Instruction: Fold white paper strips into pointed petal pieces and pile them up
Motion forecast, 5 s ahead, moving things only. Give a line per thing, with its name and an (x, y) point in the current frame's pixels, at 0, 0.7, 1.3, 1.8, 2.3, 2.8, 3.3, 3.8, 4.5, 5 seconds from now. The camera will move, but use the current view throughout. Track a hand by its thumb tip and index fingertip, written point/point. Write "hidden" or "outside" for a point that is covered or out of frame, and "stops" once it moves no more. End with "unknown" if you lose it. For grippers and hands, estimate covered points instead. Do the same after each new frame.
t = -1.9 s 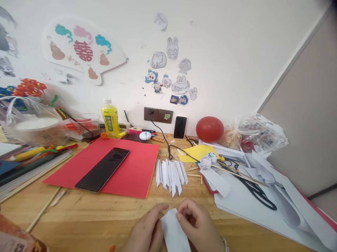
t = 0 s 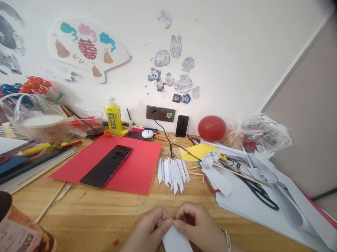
white paper strip: (176, 240) (175, 240) (180, 201) (168, 201) (173, 201) stops
left hand: (174, 220)/(165, 232) (173, 216)/(165, 231) (170, 207)/(167, 222) (173, 212)/(168, 224) (180, 222)/(175, 227) (183, 229)/(174, 227) (182, 225)/(176, 223) unknown
right hand: (170, 225)/(178, 229) (173, 222)/(180, 231) (180, 224)/(172, 220) (178, 224)/(173, 224) (175, 221)/(176, 218) (174, 220)/(175, 218) (172, 223)/(177, 227) (174, 219)/(175, 219) (173, 217)/(174, 217) (176, 219)/(173, 215)

